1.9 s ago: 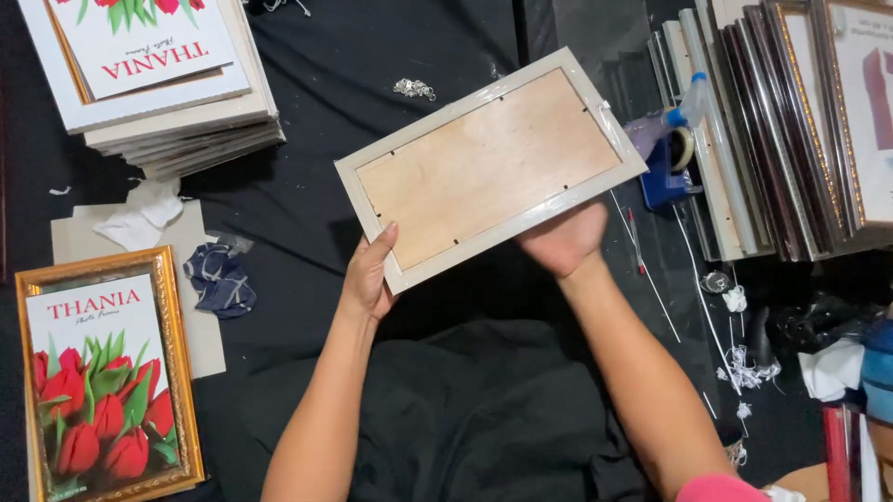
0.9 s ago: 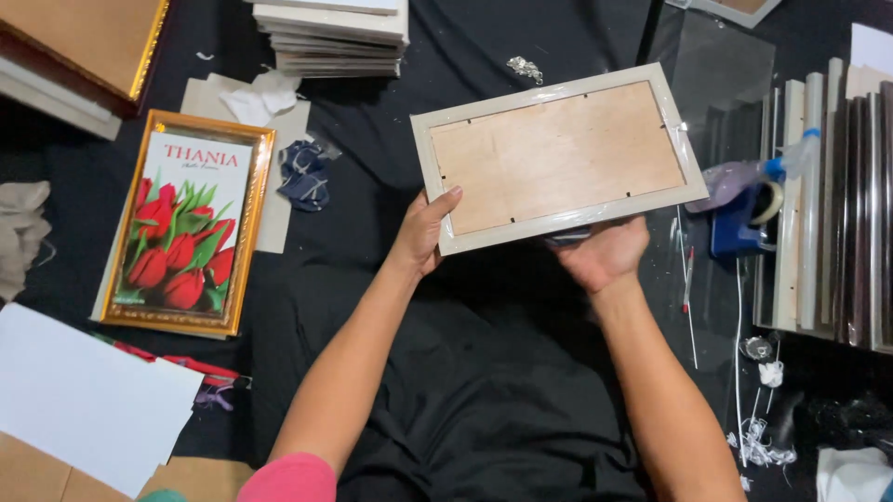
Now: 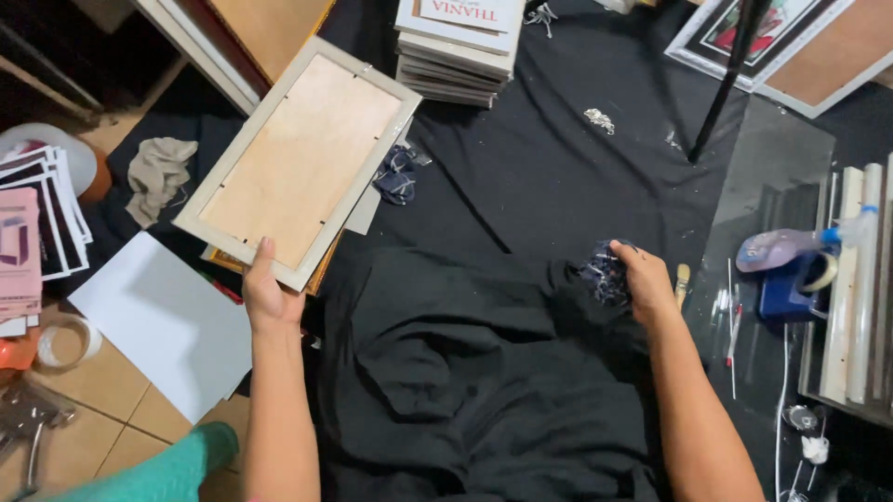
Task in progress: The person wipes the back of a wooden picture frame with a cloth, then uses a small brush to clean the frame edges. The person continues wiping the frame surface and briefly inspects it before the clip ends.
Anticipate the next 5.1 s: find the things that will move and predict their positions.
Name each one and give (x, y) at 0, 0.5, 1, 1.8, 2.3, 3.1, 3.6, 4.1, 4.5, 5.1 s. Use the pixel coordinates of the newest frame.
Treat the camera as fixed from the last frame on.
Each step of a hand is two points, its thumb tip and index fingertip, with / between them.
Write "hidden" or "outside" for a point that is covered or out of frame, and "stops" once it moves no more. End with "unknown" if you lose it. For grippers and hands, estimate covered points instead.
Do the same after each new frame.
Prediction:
beige wood-backed picture frame: (300, 163) (275, 192) (283, 196) stops
white wood-backed picture frame with tulip print: (458, 14) (458, 14) (458, 14) (458, 14) (458, 14) outside outside (592, 199) (642, 224) (640, 248)
dark blue checked cloth: (606, 275) (590, 288) (584, 287) (587, 275) (600, 253) (602, 241) (611, 234) (648, 257) (712, 277) (712, 279)
left hand: (267, 230)/(257, 212) (252, 256)/(233, 250) (263, 254)/(246, 249) (294, 267)/(239, 276) (422, 29)/(384, 34) outside/(426, 2) (439, 4)/(427, 12) (522, 215)/(506, 220) (582, 296)/(587, 199) (606, 284)/(633, 272)
right hand: (612, 242)/(612, 247) (588, 259)/(592, 264) (585, 266)/(596, 269) (582, 250)/(587, 255) (595, 234)/(599, 243) (599, 228)/(599, 235) (606, 220)/(606, 227) (664, 212)/(635, 210) (702, 226)/(699, 225) (691, 230)/(689, 234)

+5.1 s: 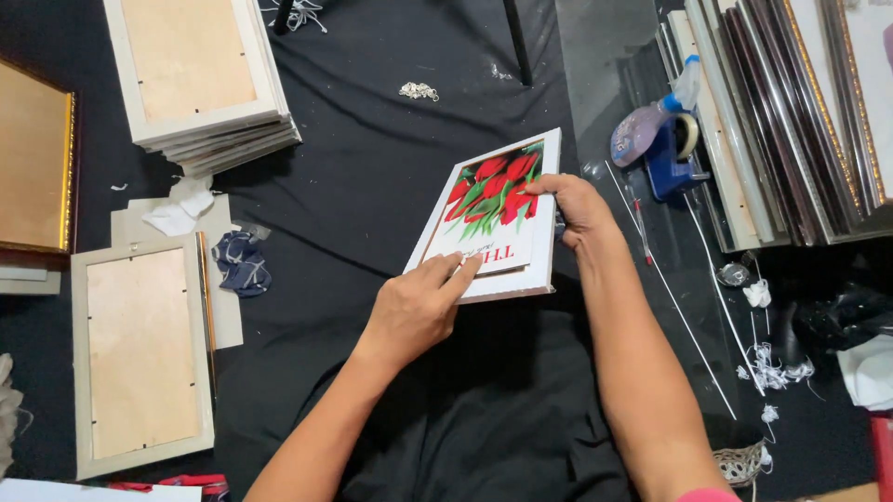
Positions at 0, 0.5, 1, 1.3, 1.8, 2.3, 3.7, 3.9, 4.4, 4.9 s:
white wood-backed picture frame with tulip print: (490, 219) (451, 205) (436, 208) (430, 211) (424, 211) (429, 206) (424, 198) (424, 197) (422, 198) (432, 205)
dark blue checked cloth: (560, 223) (500, 201) (545, 182) (514, 195) (493, 193) (426, 245) (425, 205) (405, 223) (432, 208) (423, 184)
left hand: (460, 288)/(478, 263) (389, 228)/(385, 237) (374, 213)/(370, 210) (372, 209)/(369, 207) (368, 210)/(366, 207) (360, 200)/(362, 201) (315, 171)/(363, 178) (317, 173)/(363, 182) (312, 173)/(360, 194) (350, 184)/(356, 209)
right hand: (515, 187)/(520, 187) (505, 146)/(502, 164) (543, 188)/(563, 167) (520, 198)/(537, 174) (493, 215)/(497, 198) (437, 263)/(430, 254) (434, 230)/(415, 217) (422, 247)/(409, 237) (435, 224)/(428, 210) (428, 194)/(426, 178)

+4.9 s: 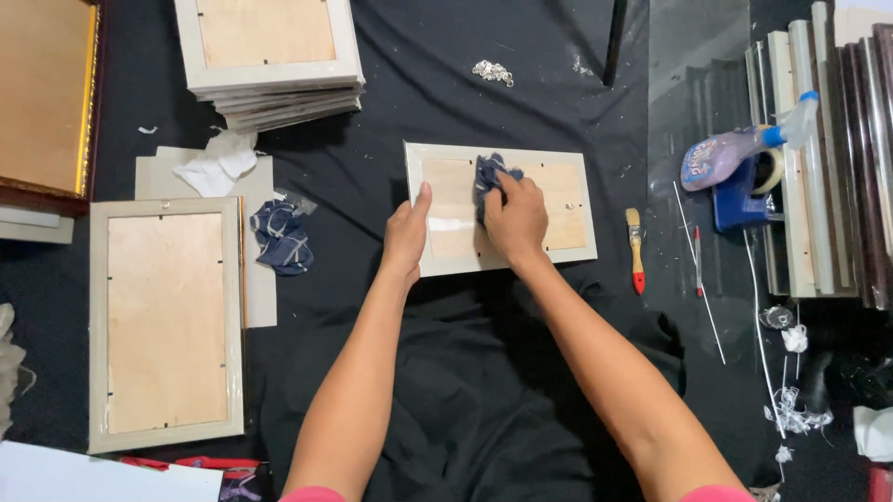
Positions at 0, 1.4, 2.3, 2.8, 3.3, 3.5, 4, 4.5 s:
white wood-backed picture frame with tulip print: (502, 208) (497, 210) (493, 209) (490, 207) (482, 204) (484, 205) (490, 204) (492, 203)
dark blue checked cloth: (493, 181) (565, 174) (604, 168) (653, 229) (564, 241) (570, 250) (534, 248) (474, 263)
left hand: (432, 179)/(418, 200) (430, 205)/(423, 201) (421, 202)/(415, 202) (424, 202)/(413, 198) (413, 204)/(404, 199) (420, 201)/(407, 197) stops
right hand: (497, 194)/(495, 174) (570, 177)/(567, 167) (612, 185)/(612, 177) (663, 202)/(667, 199) (561, 256)/(564, 243) (579, 245)/(577, 238) (532, 260)/(534, 254) (481, 277)/(472, 264)

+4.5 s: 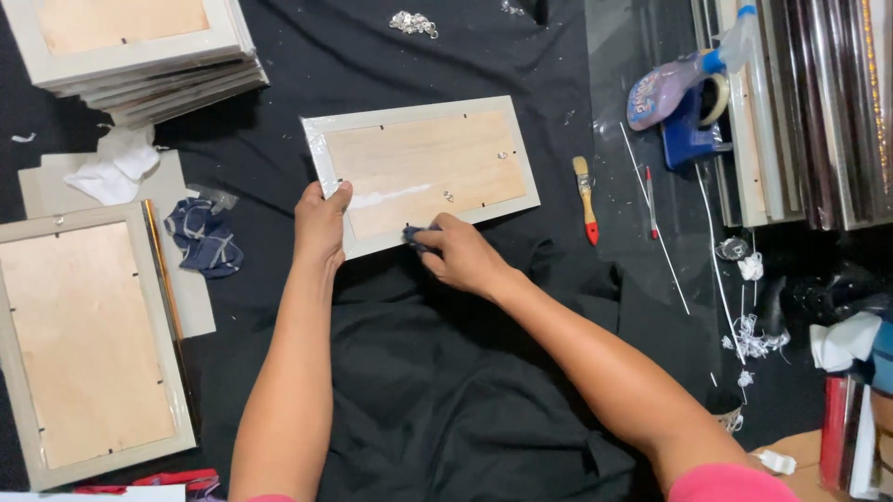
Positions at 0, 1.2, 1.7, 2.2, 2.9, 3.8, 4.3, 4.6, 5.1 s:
dark blue checked cloth: (417, 238) (434, 216) (389, 258) (424, 208) (433, 203) (435, 201) (440, 201) stops
left hand: (349, 182)/(344, 181) (338, 162)/(345, 173) (294, 158)/(348, 169) (291, 156)/(349, 175) (305, 155)/(347, 160) (309, 152)/(343, 153) (301, 147)/(351, 156) (306, 150)/(345, 154) (304, 156)/(343, 157)
right hand: (426, 253)/(415, 240) (439, 232)/(437, 222) (402, 272)/(386, 257) (433, 219)/(418, 204) (443, 215)/(433, 195) (445, 213)/(436, 193) (447, 210)/(439, 191) stops

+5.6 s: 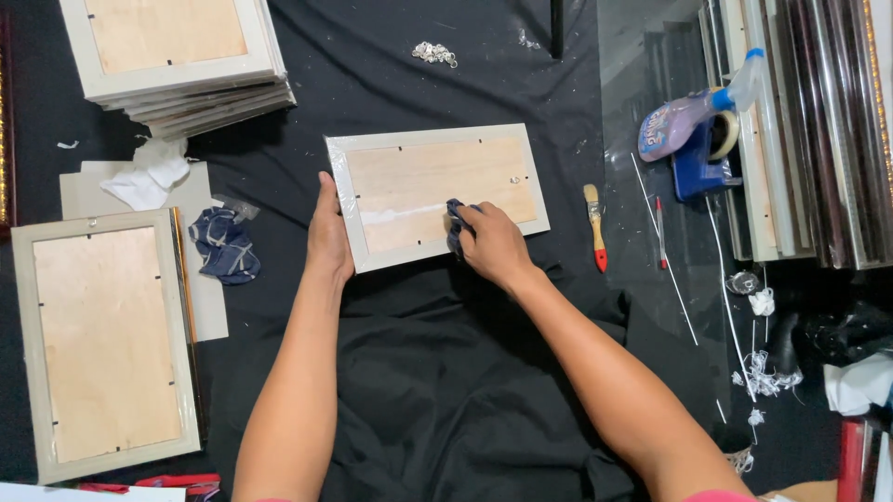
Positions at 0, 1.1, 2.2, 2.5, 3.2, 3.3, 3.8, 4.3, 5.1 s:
dark blue checked cloth: (458, 223) (458, 223) (376, 218) (375, 192) (431, 150) (430, 152) (405, 156) (397, 155) (461, 154)
left hand: (329, 169)/(358, 172) (357, 165)/(351, 182) (309, 165)/(375, 187) (310, 159)/(350, 178) (374, 203)/(351, 204) (372, 205)/(351, 203) (375, 207)/(343, 193) (402, 237)/(383, 198) (405, 237)/(385, 199)
right hand: (465, 230)/(459, 211) (466, 230)/(460, 213) (392, 234)/(370, 219) (390, 206)/(369, 191) (434, 168)/(434, 144) (432, 171)/(432, 147) (410, 175)/(404, 156) (403, 176)/(394, 160) (464, 176)/(454, 161)

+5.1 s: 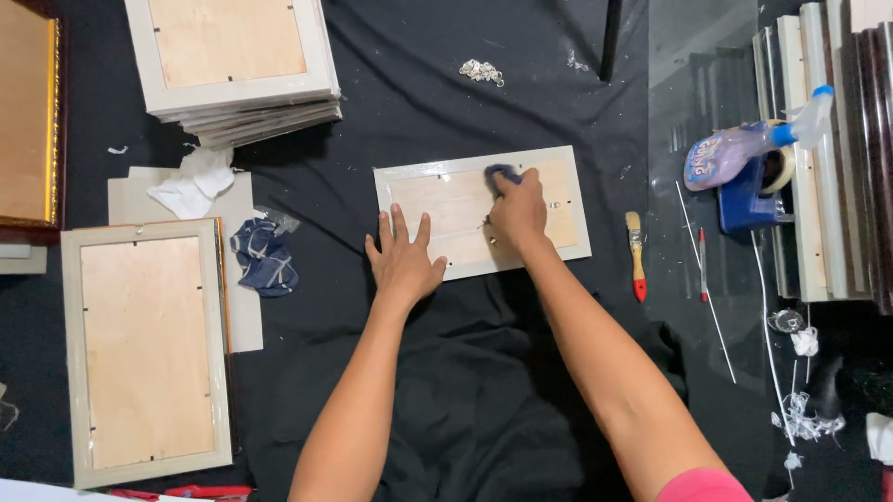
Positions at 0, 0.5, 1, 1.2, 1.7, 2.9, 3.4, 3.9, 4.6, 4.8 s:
dark blue checked cloth: (501, 176) (554, 160) (572, 160) (579, 203) (613, 241) (535, 266) (509, 266) (495, 268) (492, 248) (459, 241)
left hand: (444, 259)/(425, 219) (444, 259)/(424, 220) (443, 259)/(424, 220) (445, 259)/(425, 220) (437, 248)/(414, 212) (425, 279)/(380, 222) (426, 291)/(381, 222) (425, 291)/(381, 222) (511, 278)/(489, 219) (444, 252)/(449, 230)
right hand: (504, 198)/(494, 182) (556, 185)/(547, 165) (593, 177)/(572, 161) (601, 202)/(587, 195) (634, 261)/(613, 242) (554, 292)/(529, 267) (527, 291)/(501, 260) (513, 297)/(487, 266) (520, 249)/(490, 227) (518, 238)/(506, 243)

